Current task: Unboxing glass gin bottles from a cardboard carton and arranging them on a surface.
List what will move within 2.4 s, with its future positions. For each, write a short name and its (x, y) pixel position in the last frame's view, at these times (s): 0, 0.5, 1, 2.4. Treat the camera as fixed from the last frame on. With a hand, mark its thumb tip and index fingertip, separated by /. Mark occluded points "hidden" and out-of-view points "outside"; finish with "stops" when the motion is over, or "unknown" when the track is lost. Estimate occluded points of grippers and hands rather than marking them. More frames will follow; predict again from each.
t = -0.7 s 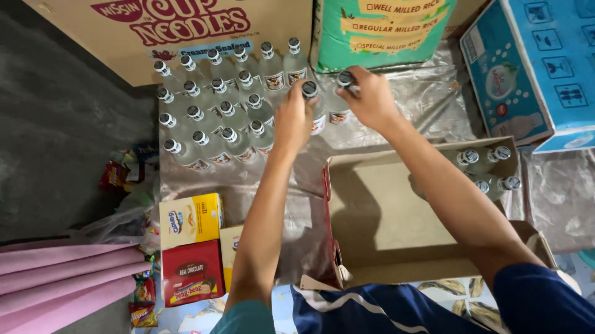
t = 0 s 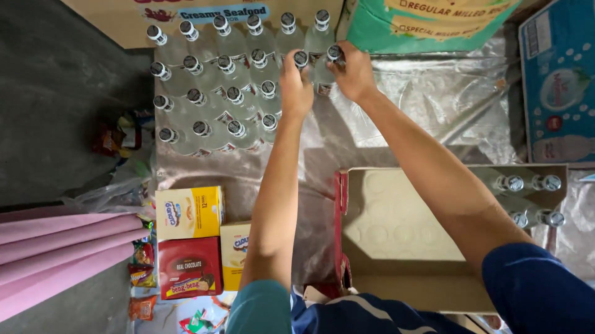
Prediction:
left hand: (305, 69)/(298, 49) (301, 67)/(294, 48) (322, 86)/(289, 64) (538, 240)/(531, 217)
right hand: (327, 63)/(335, 51) (324, 64)/(331, 50) (342, 104)/(353, 72) (548, 230)/(573, 222)

